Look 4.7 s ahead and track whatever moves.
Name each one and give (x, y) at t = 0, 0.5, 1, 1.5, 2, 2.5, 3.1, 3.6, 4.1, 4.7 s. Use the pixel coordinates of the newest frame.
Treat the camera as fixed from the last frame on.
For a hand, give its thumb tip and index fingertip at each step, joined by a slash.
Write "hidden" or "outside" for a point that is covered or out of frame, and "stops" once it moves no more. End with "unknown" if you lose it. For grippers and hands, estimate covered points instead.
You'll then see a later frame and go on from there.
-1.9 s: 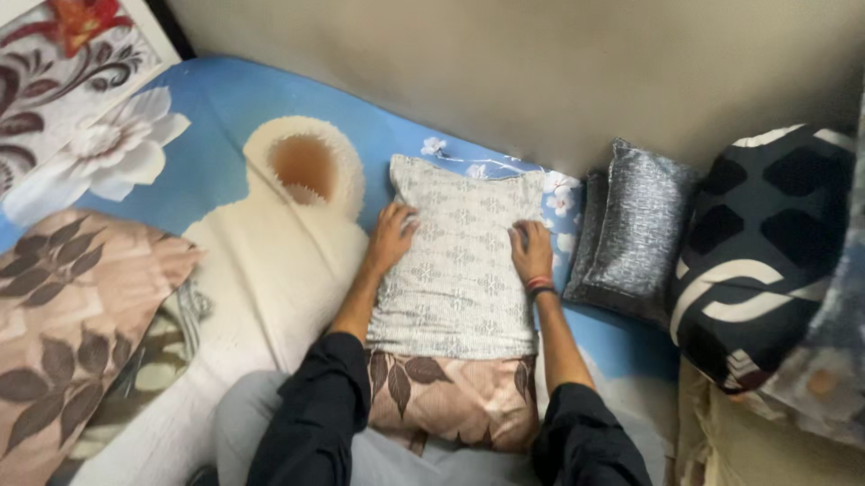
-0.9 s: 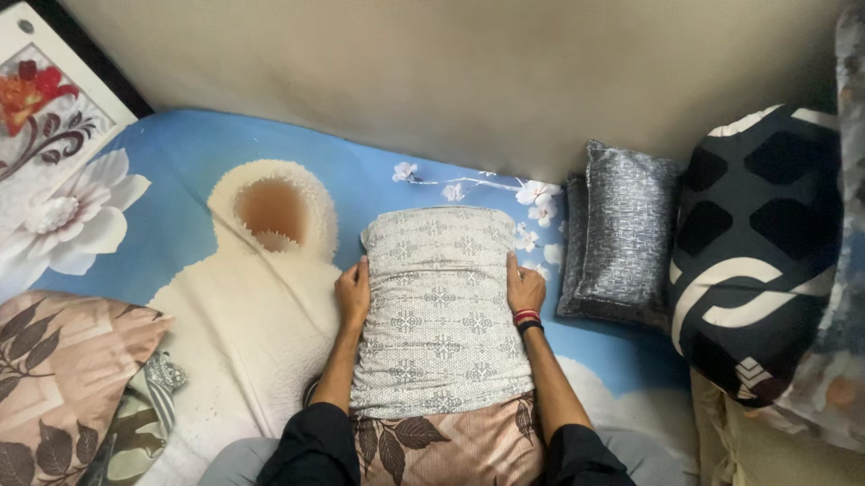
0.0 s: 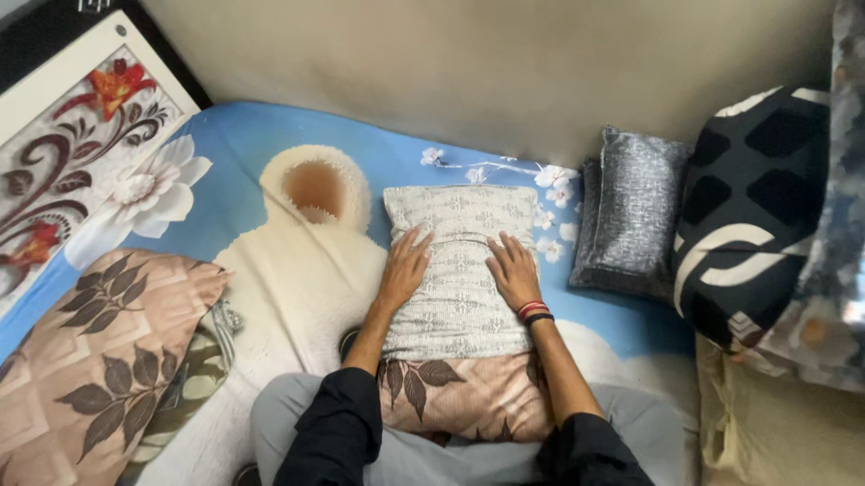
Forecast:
white patterned pillowcase with elephant print: (459, 270) (459, 286) (451, 290) (471, 269) (456, 265) (468, 287) (470, 291) (474, 286) (463, 279) (459, 291)
brown leaf-print pillow: (462, 394) (457, 413) (451, 418) (475, 419) (476, 408) (467, 406) (452, 404) (453, 397) (415, 383) (412, 389)
left hand: (426, 256)/(427, 232) (422, 291)/(419, 290) (398, 306)/(393, 302) (385, 326)/(376, 335) (378, 355)/(371, 356) (470, 396)/(455, 357) (495, 421)/(511, 394) (501, 441)/(518, 405) (468, 392)/(481, 379) (384, 370)/(378, 352)
right hand: (489, 264)/(491, 244) (493, 297)/(501, 297) (510, 312)/(514, 308) (403, 446)/(403, 394) (428, 399)/(410, 377) (481, 365)/(494, 368) (528, 361)/(533, 362) (534, 370)/(537, 358) (518, 399)/(517, 394) (464, 405)/(473, 385)

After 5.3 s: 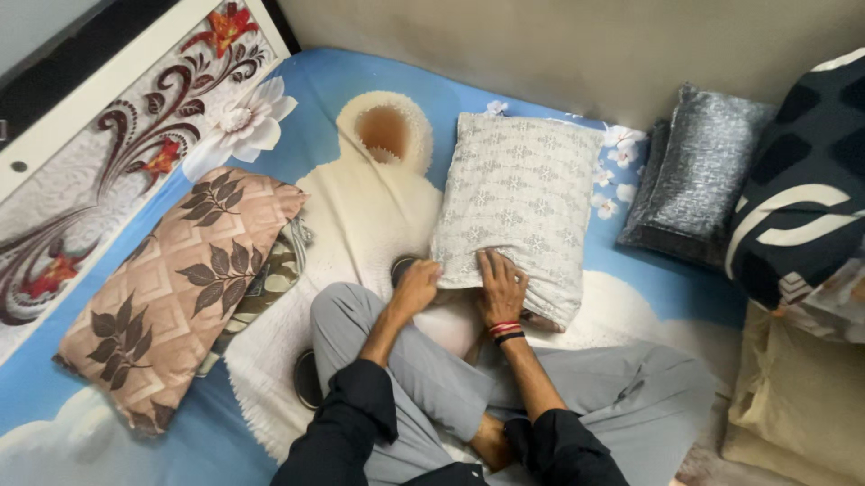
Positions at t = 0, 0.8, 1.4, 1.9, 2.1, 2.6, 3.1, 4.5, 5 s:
white patterned pillowcase with elephant print: (516, 213) (518, 159) (490, 172) (499, 179) (507, 178) (495, 174) (501, 189) (472, 204) (500, 188)
left hand: (439, 267)/(440, 267) (518, 215)/(502, 233) (507, 242)/(495, 225) (512, 260)/(497, 257) (507, 279)/(495, 249) (480, 267)/(486, 258) (473, 299)/(484, 280) (487, 259)/(475, 229) (467, 209)/(443, 203)
right hand: (486, 287)/(482, 250) (500, 286)/(532, 252) (526, 272)/(526, 273) (524, 241)/(531, 250) (526, 255)/(542, 245) (538, 265)/(530, 258) (552, 284)/(541, 273) (511, 323)/(501, 312) (562, 227)/(585, 218)

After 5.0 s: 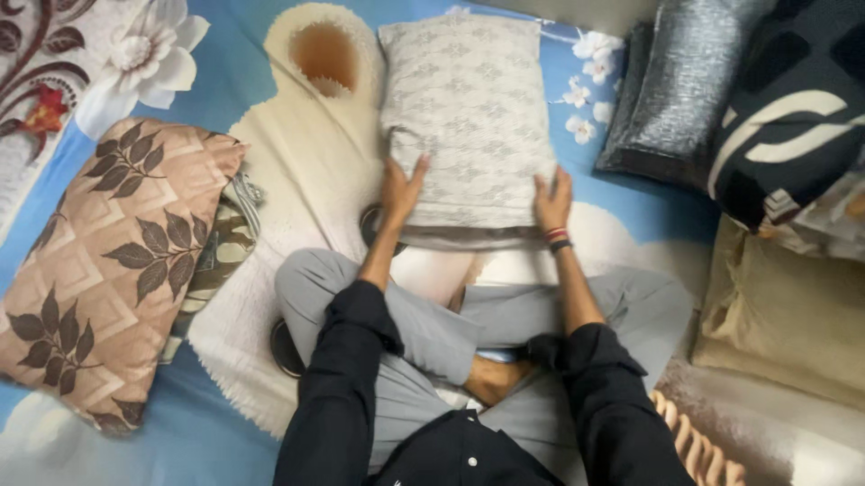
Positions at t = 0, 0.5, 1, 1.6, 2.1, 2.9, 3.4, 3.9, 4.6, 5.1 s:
left hand: (431, 157)/(402, 147) (399, 223)/(391, 226) (394, 228)/(390, 226) (392, 231)/(388, 233) (393, 236)/(384, 224) (395, 223)/(389, 218) (397, 221)/(388, 206) (394, 221)/(390, 211) (430, 227)/(433, 217) (425, 225)/(431, 222)
right hand: (536, 172)/(560, 160) (430, 238)/(433, 230) (428, 240)/(427, 229) (542, 234)/(532, 226) (566, 229)/(559, 229) (410, 234)/(414, 229) (408, 228)/(409, 227) (438, 224)/(444, 224) (447, 226)/(453, 230) (519, 225)/(524, 229)

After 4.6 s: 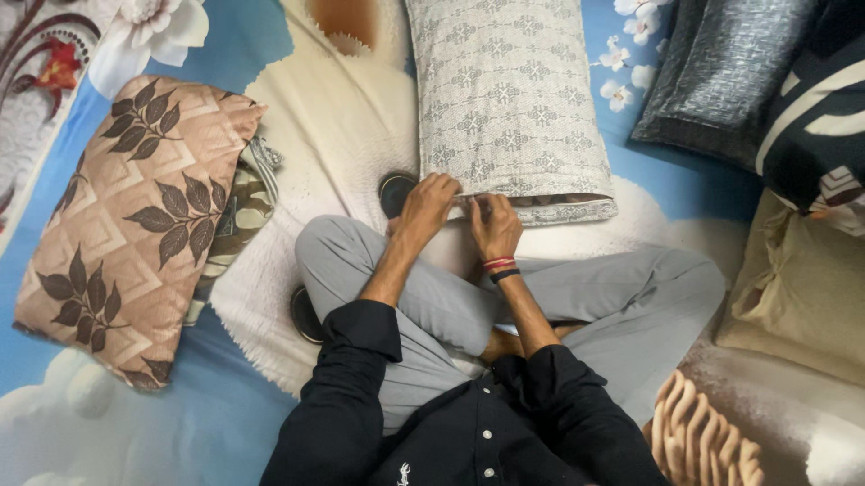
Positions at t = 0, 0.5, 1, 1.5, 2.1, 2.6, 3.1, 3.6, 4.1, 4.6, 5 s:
white patterned pillowcase with elephant print: (507, 97) (517, 91) (519, 88) (509, 93) (519, 113) (498, 65) (509, 65) (497, 75) (487, 149) (165, 346) outside
left hand: (456, 200)/(459, 190) (450, 198)/(457, 195) (459, 205)/(461, 201) (457, 220)/(462, 212) (454, 222)/(460, 215) (485, 168)/(464, 161) (510, 103)/(494, 66) (455, 84)/(418, 90) (436, 109)/(399, 85) (160, 332)/(115, 313) outside
right hand: (474, 199)/(480, 203) (549, 199)/(554, 203) (613, 205)/(625, 210) (602, 208)/(602, 197) (611, 211)/(613, 214) (607, 136)/(622, 119) (538, 98)/(552, 68) (572, 81)/(595, 83) (576, 89)/(597, 96) (289, 213)/(301, 195) (209, 400)/(206, 374)

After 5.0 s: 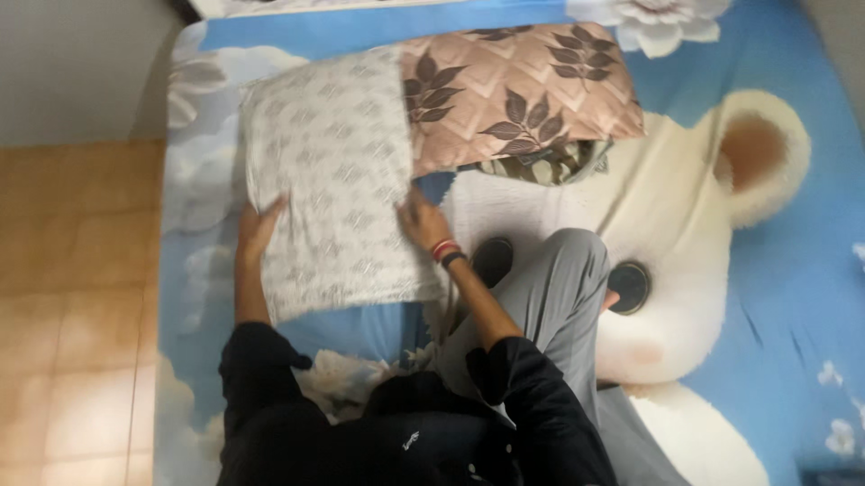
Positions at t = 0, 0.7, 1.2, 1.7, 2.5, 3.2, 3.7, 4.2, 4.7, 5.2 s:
white patterned pillowcase with elephant print: (338, 182) (541, 183) stops
brown leaf-print pillow: (507, 97) (527, 86) (787, 122) (854, 306) outside stops
white patterned pillowcase with elephant print: (547, 162) (583, 153) (740, 196) outside (766, 406) (743, 348) outside (827, 297) (838, 327) (838, 362)
left hand: (288, 195)/(274, 184) (504, 143)/(527, 117) (733, 120)/(765, 98) (788, 247)/(769, 242) (744, 351)/(739, 334) (749, 263)/(748, 266) (691, 345)/(698, 314) (677, 265)/(672, 269) (684, 357)/(678, 332) (727, 292)/(776, 266)
right hand: (398, 201)/(412, 186) (557, 151)/(546, 149) (823, 177)/(841, 177) outside (639, 375)/(661, 352) (724, 434)/(762, 433) outside (716, 385)/(698, 375) (757, 395)/(769, 388) outside

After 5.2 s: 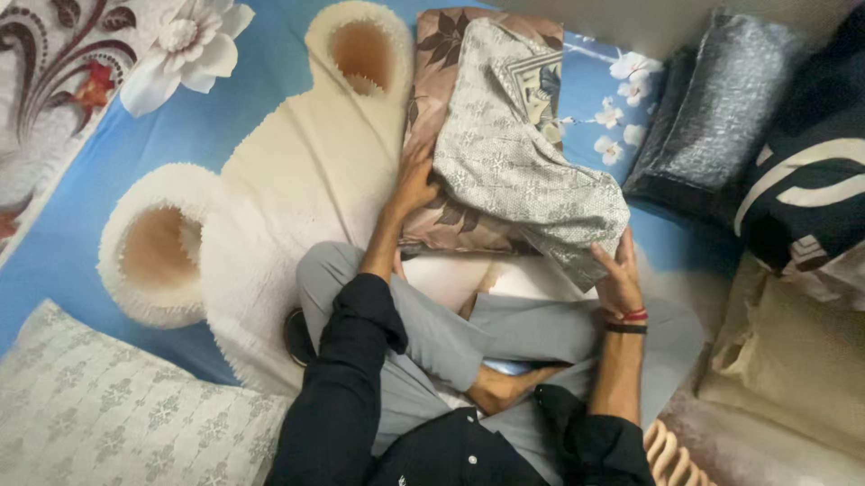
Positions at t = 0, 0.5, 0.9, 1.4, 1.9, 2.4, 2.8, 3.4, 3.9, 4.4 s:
white patterned pillowcase with elephant print: (514, 155) (521, 164) outside (491, 135) (492, 148) (486, 144) (490, 146) (495, 170) (473, 189) (482, 166)
left hand: (439, 180)/(434, 137) (466, 146)/(465, 128) outside (417, 183)/(407, 173) (421, 188)/(407, 188) (418, 181)/(408, 182) (415, 185)/(407, 182) (442, 248)/(430, 236) (396, 189)/(400, 171) (468, 124)/(427, 100)
right hand: (594, 250)/(610, 214) (614, 182)/(618, 149) outside (576, 202)/(604, 179) (411, 230)/(424, 228) (424, 219)/(428, 219) (421, 228)/(424, 225) (541, 227)/(572, 211) (539, 210)/(547, 195) (533, 146)/(570, 125)

